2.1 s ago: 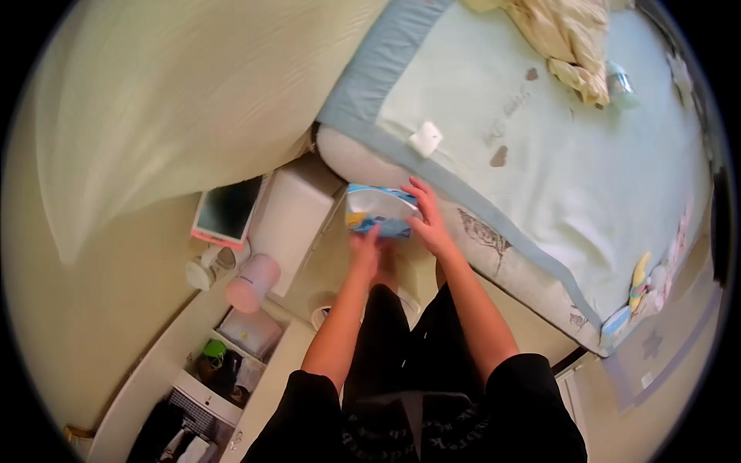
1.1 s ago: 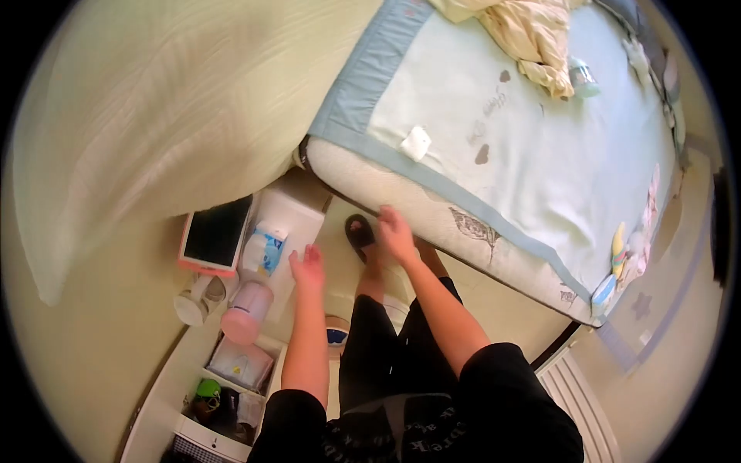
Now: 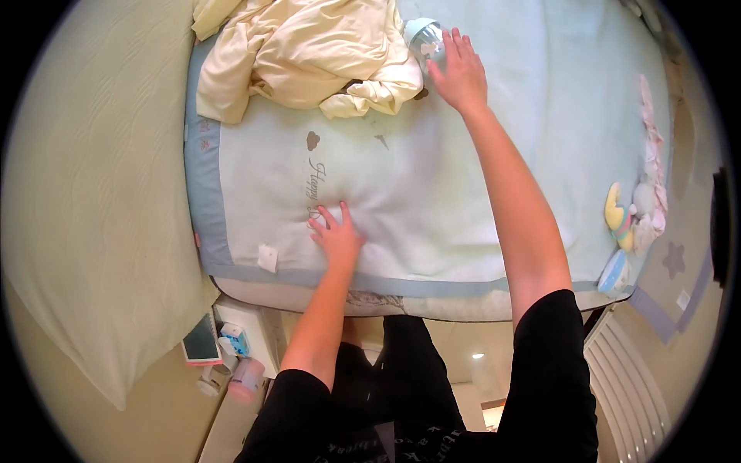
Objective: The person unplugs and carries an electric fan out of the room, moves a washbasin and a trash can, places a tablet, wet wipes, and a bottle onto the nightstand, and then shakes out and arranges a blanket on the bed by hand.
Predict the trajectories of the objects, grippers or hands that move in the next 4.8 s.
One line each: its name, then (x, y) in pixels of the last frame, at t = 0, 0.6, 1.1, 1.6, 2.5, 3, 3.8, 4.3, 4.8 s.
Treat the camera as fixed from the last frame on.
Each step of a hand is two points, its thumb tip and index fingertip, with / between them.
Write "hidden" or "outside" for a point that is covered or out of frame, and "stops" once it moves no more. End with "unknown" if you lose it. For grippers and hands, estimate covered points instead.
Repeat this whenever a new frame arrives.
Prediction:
mint green lidded bottle: (427, 44) (468, 77) (416, 177) (288, 324) (226, 334) stops
cream blanket: (315, 52) (315, 52) (315, 52) (315, 52) (315, 52) (315, 52) (315, 52) (295, 67) (250, 93)
left hand: (361, 239)/(341, 202) (362, 238)/(343, 201) (358, 239)/(337, 209) (295, 342)/(270, 319) (223, 337)/(217, 340) (227, 347)/(226, 357) (334, 248)/(318, 221) (335, 240)/(317, 219) (258, 275)/(303, 252)
right hand: (434, 61)/(450, 32) (453, 80)/(500, 58) (400, 201)/(434, 152) (287, 341)/(267, 325) (231, 347)/(215, 331) (239, 335)/(224, 319) (369, 114)/(382, 68) (366, 139)/(368, 138) (367, 391)/(352, 383)

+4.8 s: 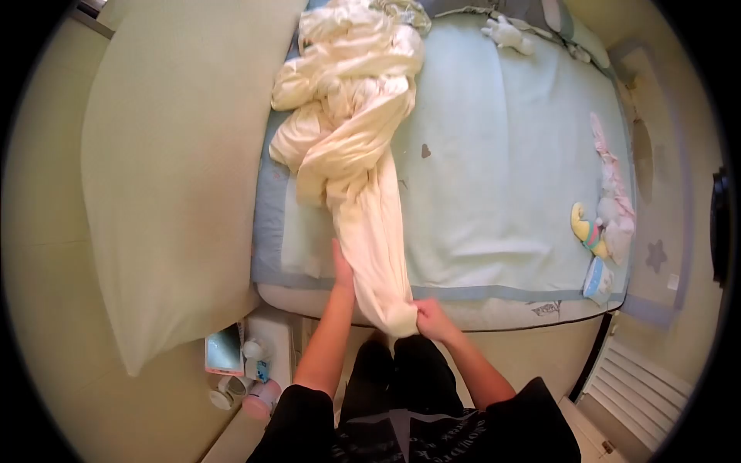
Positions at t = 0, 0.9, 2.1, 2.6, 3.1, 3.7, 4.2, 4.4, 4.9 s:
cream blanket: (351, 133) (473, 246) (545, 251) (517, 263) hidden (516, 183) (557, 164) hidden (517, 166)
left hand: (334, 239)/(363, 230) (404, 314)/(425, 278) (557, 348)/(561, 317) (430, 364)/(428, 348) unknown
right hand: (410, 311)/(398, 308) (607, 333)/(601, 336) (583, 291)/(559, 294) (584, 343)/(572, 337) unknown

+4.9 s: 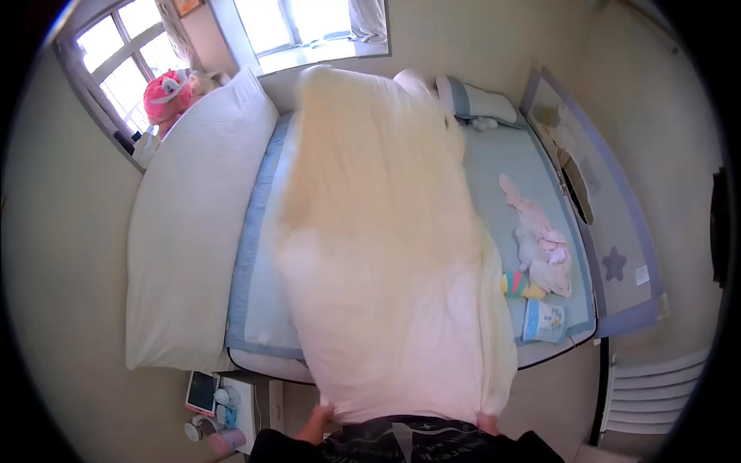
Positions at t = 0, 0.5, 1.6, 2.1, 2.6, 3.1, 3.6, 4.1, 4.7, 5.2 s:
cream blanket: (388, 249) (407, 216) (406, 234) (427, 187) (429, 251) (422, 263) (424, 232) (411, 245) (418, 260) (400, 263)
left hand: (335, 401)/(329, 403) (268, 198)/(279, 187) (300, 281)/(308, 275) (311, 279)/(317, 273) (323, 385)/(328, 377) (299, 346)/(312, 337) (397, 358)/(402, 351) (378, 375)/(388, 372) (364, 340)/(373, 332) (309, 339)/(328, 327)
right hand: (474, 410)/(479, 407) (545, 200)/(540, 193) (516, 285)/(510, 279) (549, 290)/(547, 282) (516, 403)/(512, 394) (531, 368)/(525, 363) (442, 326)/(447, 317) (419, 377)/(413, 363) (456, 378)/(459, 361) (438, 389)/(439, 378)

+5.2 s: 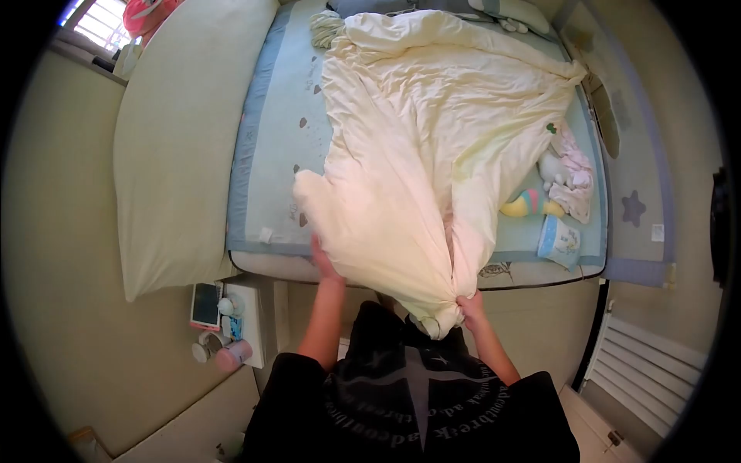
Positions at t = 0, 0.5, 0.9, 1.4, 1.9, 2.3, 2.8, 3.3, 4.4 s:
cream blanket: (426, 145) (436, 135) (443, 126) (452, 131) (456, 124) (453, 125) (454, 125) (454, 126) (459, 127)
left hand: (317, 232)/(339, 217) (392, 259)/(390, 244) (402, 247)/(408, 239) (398, 247)/(392, 241) (413, 251)/(417, 247) (402, 239)/(404, 237) (426, 252)/(426, 244) (415, 254)/(427, 248) (409, 224)/(418, 226)
right hand: (457, 298)/(458, 285) (479, 256)/(489, 235) (433, 264)/(433, 250) (477, 249)/(492, 236) (423, 268)/(431, 241) (431, 287)/(416, 272) (441, 244)/(427, 242) (429, 265)/(425, 250) (438, 276)/(448, 252)

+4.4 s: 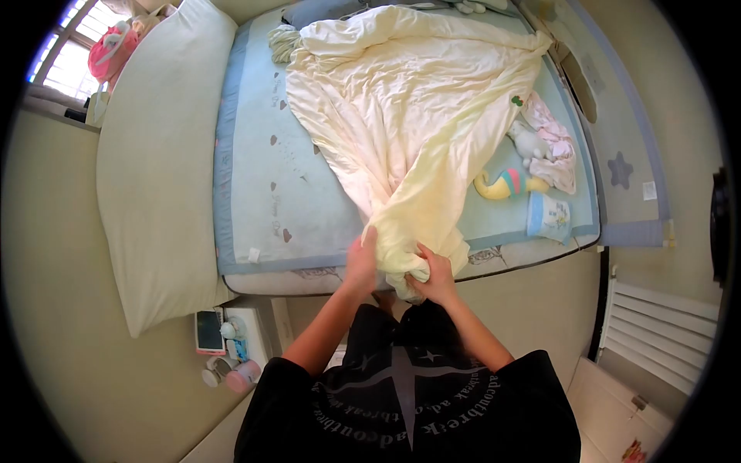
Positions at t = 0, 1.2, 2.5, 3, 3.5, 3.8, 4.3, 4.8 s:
cream blanket: (411, 122) (398, 156) outside (394, 114) (417, 118) outside (407, 141) (405, 147)
left hand: (373, 228)/(385, 227) (176, 231)/(193, 201) (85, 63)/(101, 38) (317, 335)/(305, 324) (231, 121)/(251, 108) (185, 146)/(200, 123) (307, 325)/(308, 329) (280, 221)/(292, 214)
right hand: (415, 274)/(419, 249) (479, 247)/(480, 241) (648, 27)/(643, 18) (483, 324)/(487, 324) (566, 107)/(561, 104) (640, 174)/(652, 171) (488, 338)/(491, 338) (435, 308)/(431, 302)

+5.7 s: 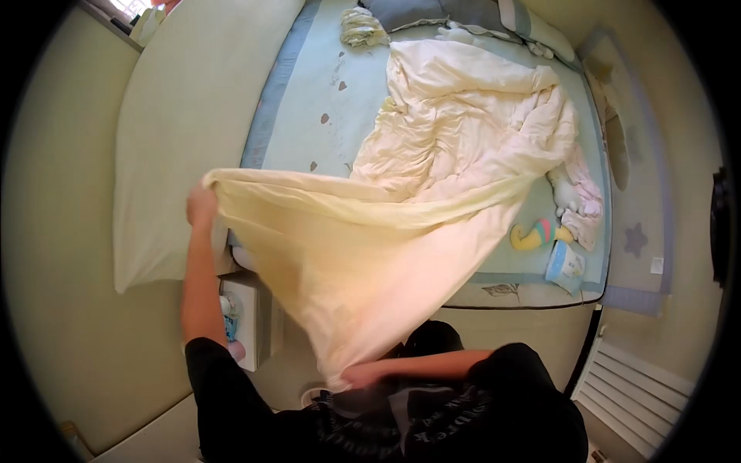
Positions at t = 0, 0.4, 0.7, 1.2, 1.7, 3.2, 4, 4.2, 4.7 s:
cream blanket: (423, 191) (393, 184) (404, 171) (428, 167) (436, 186) (471, 190) (487, 196) (479, 194) (515, 218)
left hand: (211, 183)/(206, 185) (230, 209)/(226, 208) (267, 229)/(252, 219) (415, 252)/(405, 238) (415, 252)/(413, 240) (491, 252)/(493, 227) (509, 275)/(512, 276) (512, 282)/(515, 283) (489, 275)/(495, 272)
right hand: (351, 390)/(351, 384) (329, 370)/(327, 361) (461, 270)/(461, 266) (505, 227)/(506, 225) (495, 175)/(495, 175) (461, 319)/(457, 303) (519, 220)/(514, 210) (517, 228)/(506, 230) (588, 285)/(587, 280)

